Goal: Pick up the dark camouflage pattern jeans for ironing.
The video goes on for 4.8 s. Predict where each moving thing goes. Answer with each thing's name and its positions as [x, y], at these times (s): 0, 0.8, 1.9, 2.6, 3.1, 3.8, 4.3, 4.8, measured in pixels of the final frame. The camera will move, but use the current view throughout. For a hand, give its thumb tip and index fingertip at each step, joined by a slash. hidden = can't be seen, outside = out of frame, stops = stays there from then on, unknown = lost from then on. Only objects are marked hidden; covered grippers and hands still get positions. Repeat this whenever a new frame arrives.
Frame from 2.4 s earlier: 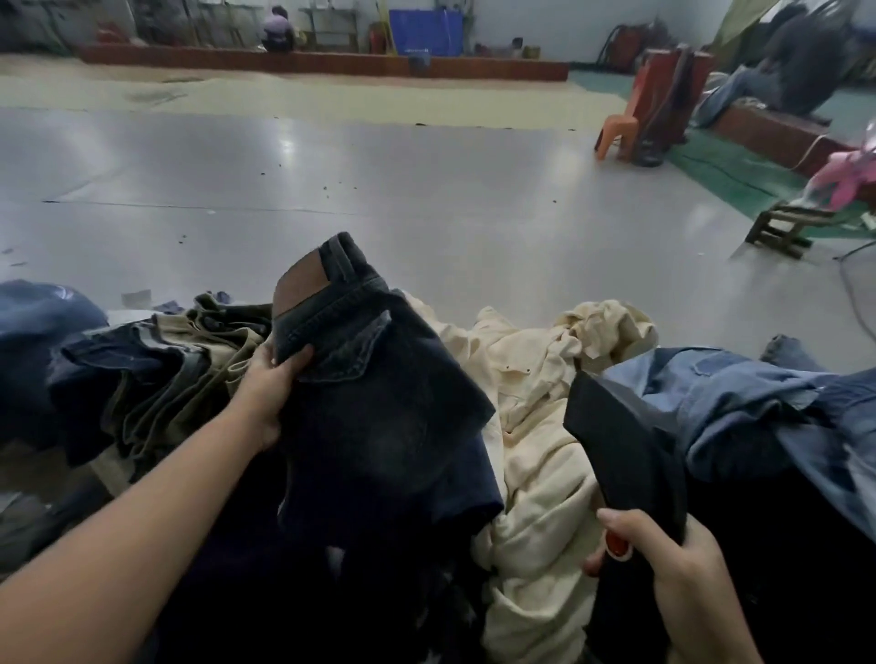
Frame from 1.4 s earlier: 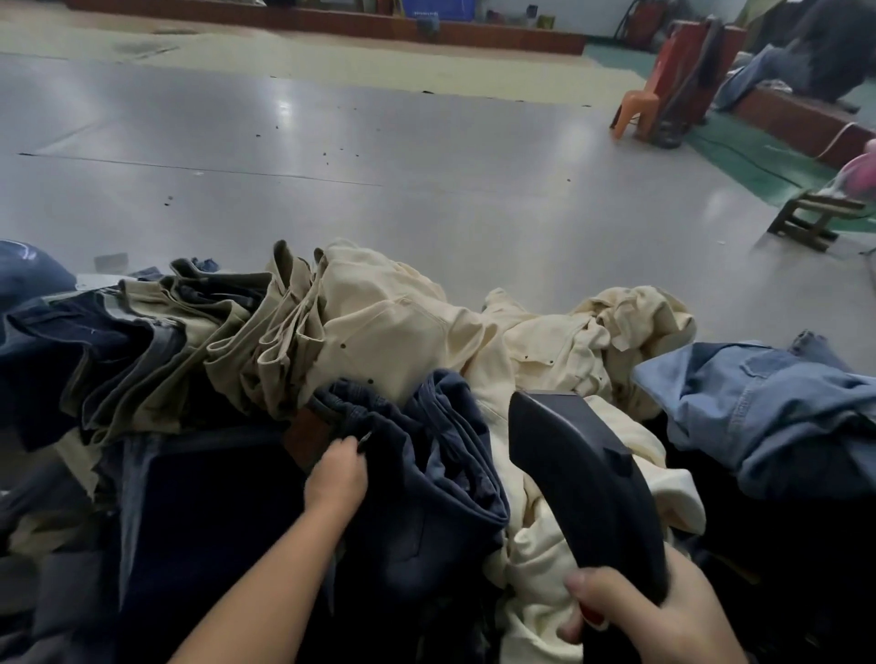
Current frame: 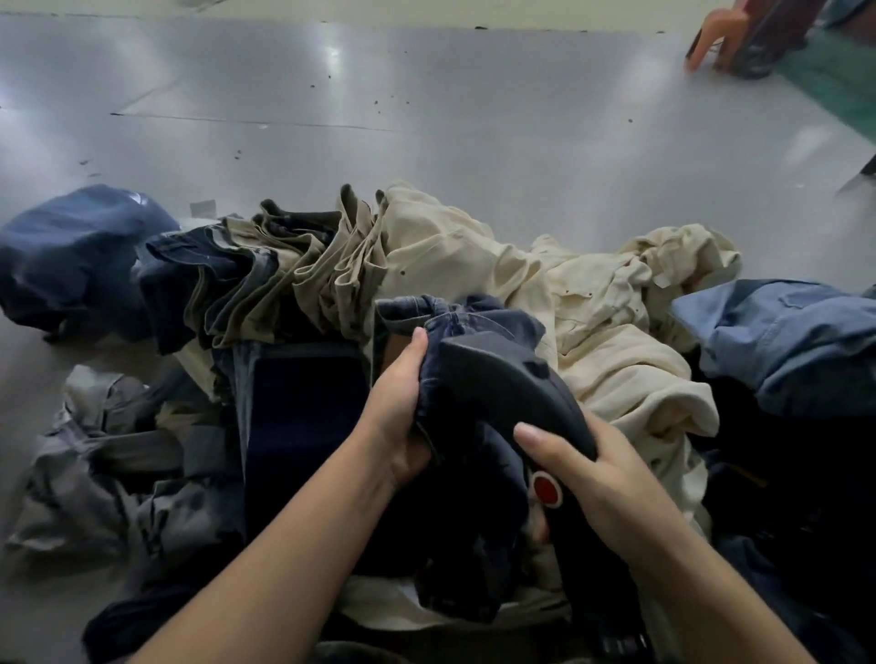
dark blue jeans with brown leather patch: [458, 431] [475, 434] [474, 431] [472, 427] [469, 424] [460, 422] [480, 421] [464, 425]
black handheld steamer with red button and hose: [547, 431] [584, 412] [573, 447] [573, 406] [572, 431] [564, 451] [590, 430] [571, 466]
left hand: [427, 326]/[477, 341] [464, 348]/[512, 365] [446, 337]/[493, 352] [451, 338]/[491, 351] [430, 337]/[475, 334] [437, 326]/[480, 318] [444, 332]/[486, 325] [432, 332]/[474, 318]
right hand: [511, 436]/[502, 411] [550, 391]/[550, 406] [581, 411]/[538, 496] [577, 352]/[537, 434] [580, 384]/[549, 480] [558, 408]/[540, 494] [606, 400]/[558, 487] [573, 440]/[563, 529]

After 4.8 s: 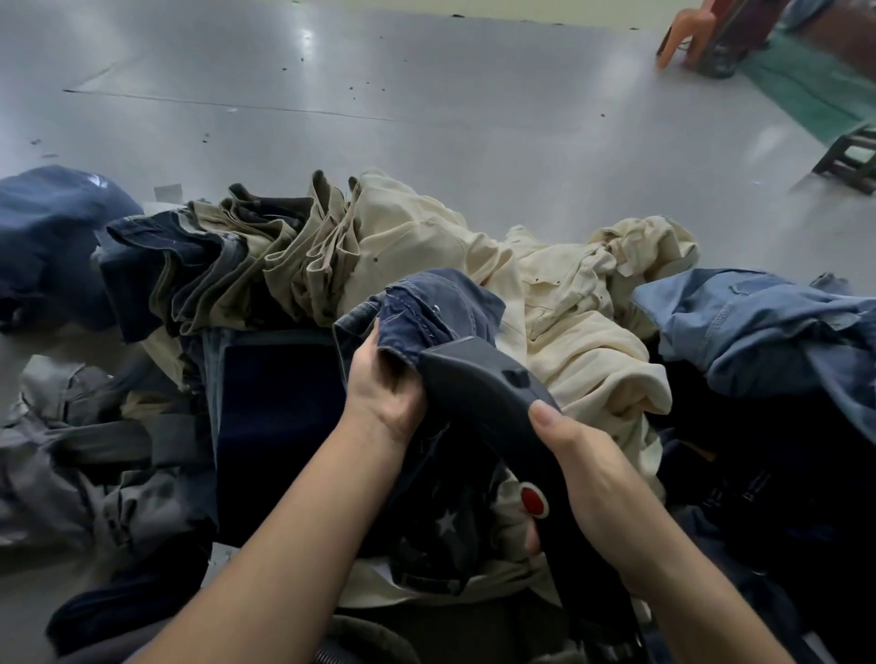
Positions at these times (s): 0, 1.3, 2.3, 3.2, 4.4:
dark blue jeans with brown leather patch: [431, 404] [459, 424] [476, 395] [457, 405] [431, 426]
black handheld steamer with red button and hose: [523, 431] [544, 399] [633, 367] [550, 383] [497, 418]
left hand: [400, 315]/[442, 301] [461, 332]/[509, 343] [503, 289]/[508, 307] [417, 433]/[409, 427] [410, 320]/[443, 326]
right hand: [524, 407]/[516, 490] [547, 348]/[507, 430] [650, 319]/[597, 379] [559, 350]/[537, 413] [502, 375]/[484, 463]

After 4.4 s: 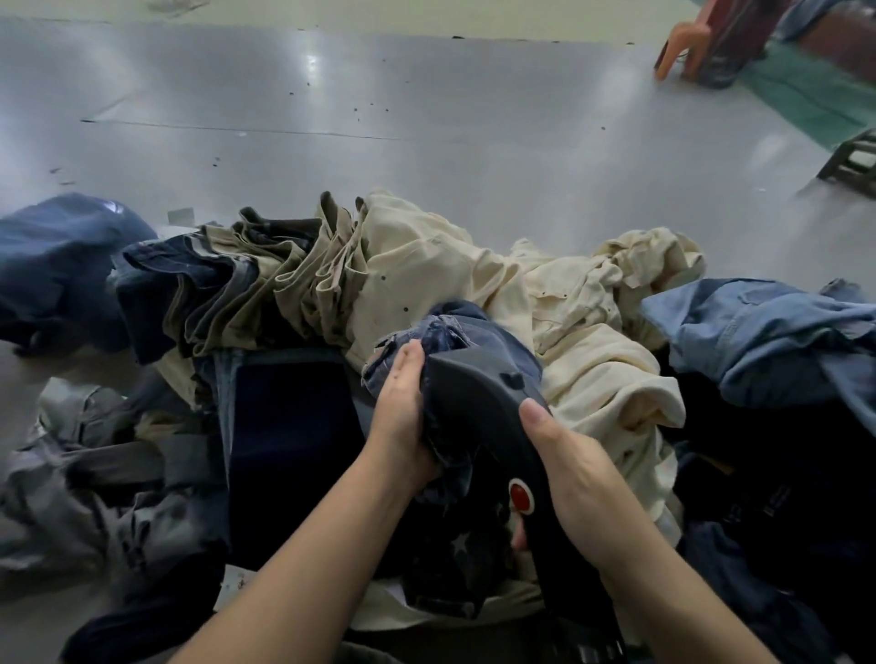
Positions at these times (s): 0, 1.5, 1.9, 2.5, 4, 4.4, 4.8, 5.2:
dark blue jeans with brown leather patch: [445, 445] [460, 425] [439, 438] [450, 426] [414, 357] [408, 367] [411, 365] [440, 316]
black handheld steamer with red button and hose: [513, 438] [562, 380] [508, 462] [528, 397] [620, 377] [611, 384] [568, 390] [604, 322]
left hand: [421, 339]/[454, 344] [447, 351]/[492, 361] [403, 340]/[454, 344] [419, 350]/[461, 374] [380, 263]/[390, 251] [365, 447]/[365, 427] [401, 363]/[320, 365] [380, 328]/[400, 304]
right hand: [518, 396]/[501, 484] [569, 325]/[536, 410] [508, 435]/[488, 501] [528, 350]/[508, 439] [656, 367]/[587, 426] [559, 411]/[587, 405] [530, 428]/[557, 393] [537, 381]/[562, 373]

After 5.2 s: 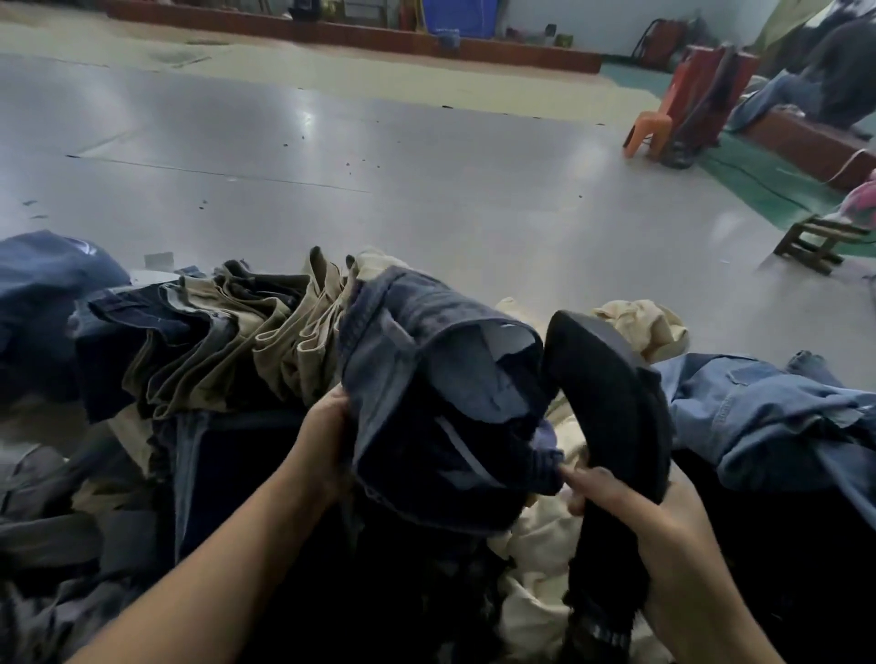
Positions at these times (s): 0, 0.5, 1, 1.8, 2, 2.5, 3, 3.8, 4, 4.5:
dark blue jeans with brown leather patch: [438, 404] [475, 462] [471, 497] [477, 524] [487, 544] [467, 552] [421, 504] [486, 506] [479, 519] [461, 490]
black handheld steamer with red button and hose: [623, 431] [570, 412] [537, 448] [643, 398] [625, 394] [610, 401] [567, 432] [683, 377] [664, 395] [570, 411]
left hand: [368, 404]/[393, 383] [482, 403]/[498, 412] [446, 470]/[470, 434] [381, 435]/[375, 408] [484, 483]/[480, 359] [423, 422]/[443, 457] [358, 497]/[361, 500] [479, 501]/[464, 513] [471, 469]/[483, 457] [485, 452]/[475, 407]
right hand: [551, 497]/[576, 484] [516, 448]/[527, 423] [494, 487]/[509, 452] [612, 415]/[610, 420] [588, 418]/[584, 425] [578, 431]/[581, 443] [539, 461]/[544, 476] [645, 409]/[635, 402] [631, 410]/[631, 423] [536, 451]/[514, 429]

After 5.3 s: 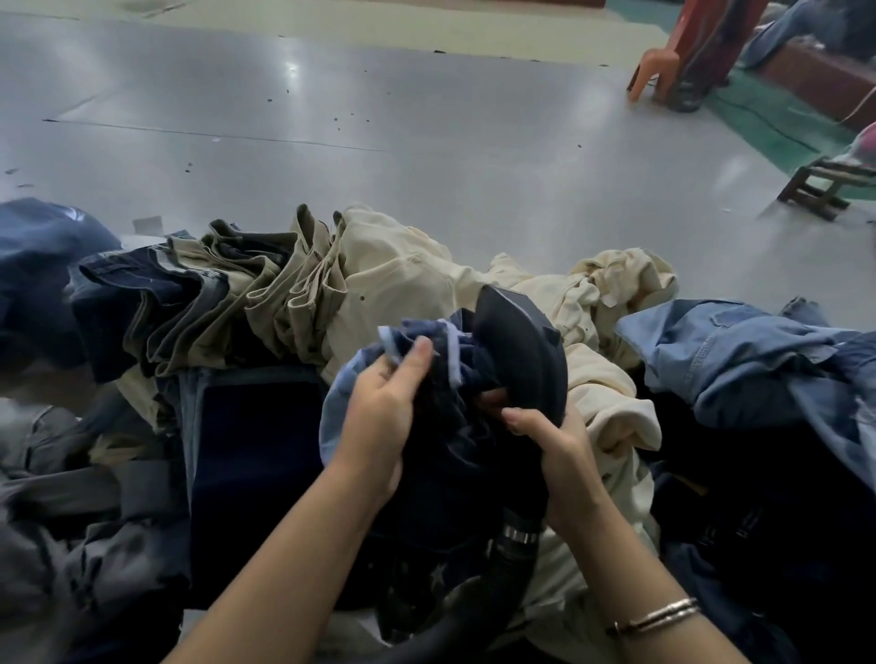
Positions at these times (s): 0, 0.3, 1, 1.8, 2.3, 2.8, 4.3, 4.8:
dark blue jeans with brown leather patch: [438, 431] [428, 411] [411, 422] [442, 462] [445, 450] [462, 441] [473, 420] [452, 442]
black handheld steamer with red button and hose: [534, 376] [587, 378] [498, 419] [508, 414] [515, 386] [628, 346] [622, 330] [532, 370]
left hand: [438, 347]/[463, 347] [343, 296]/[401, 293] [354, 338]/[392, 332] [406, 390]/[439, 388] [398, 337]/[437, 343] [409, 352]/[426, 368] [403, 328]/[440, 340] [405, 324]/[445, 344]
right hand: [501, 413]/[495, 381] [553, 395]/[554, 396] [493, 437]/[474, 409] [501, 424]/[484, 424] [504, 383]/[494, 368] [649, 340]/[597, 354] [634, 331]/[581, 351] [527, 378]/[500, 383]

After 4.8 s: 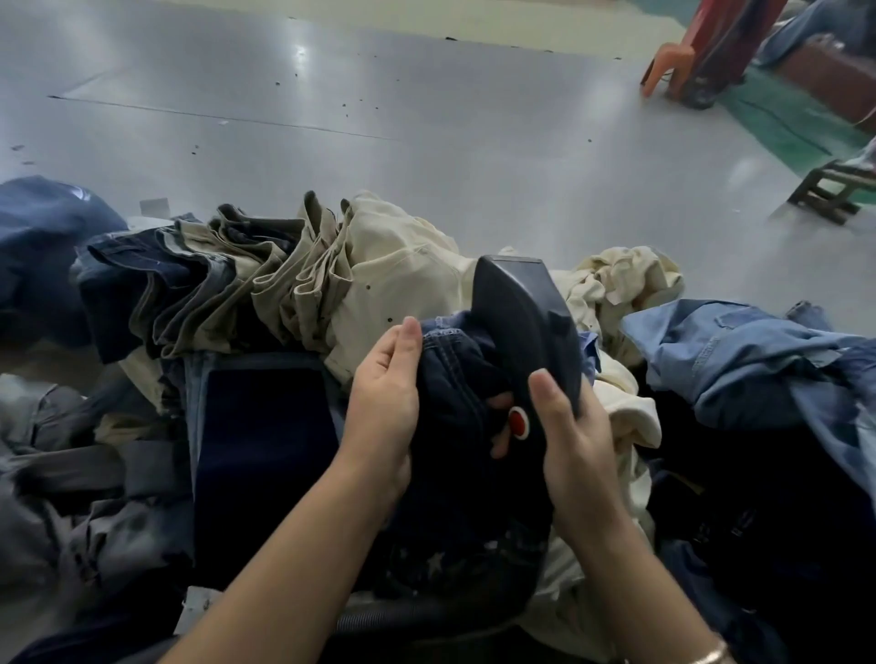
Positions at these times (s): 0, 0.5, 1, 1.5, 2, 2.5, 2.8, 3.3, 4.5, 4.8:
dark blue jeans with brown leather patch: [458, 431] [433, 455] [442, 461] [459, 451] [465, 459] [441, 444] [413, 460] [413, 408] [474, 395] [470, 412]
black handheld steamer with red button and hose: [541, 363] [518, 451] [552, 432] [588, 402] [589, 405] [605, 384] [518, 426] [555, 405] [580, 368] [637, 326]
left hand: [416, 314]/[454, 335] [369, 301]/[400, 346] [396, 312]/[417, 367] [420, 329]/[455, 373] [447, 343]/[472, 387] [380, 311]/[416, 346] [339, 419]/[324, 454] [383, 416]/[384, 423] [450, 334]/[460, 335] [447, 368]/[444, 365]
right hand: [537, 370]/[507, 376] [521, 472]/[480, 444] [561, 448]/[543, 494] [582, 390]/[554, 475] [588, 400]/[567, 485] [602, 365]/[567, 434] [501, 413]/[495, 446] [545, 394]/[528, 432] [581, 368]/[541, 393] [644, 318]/[596, 350]

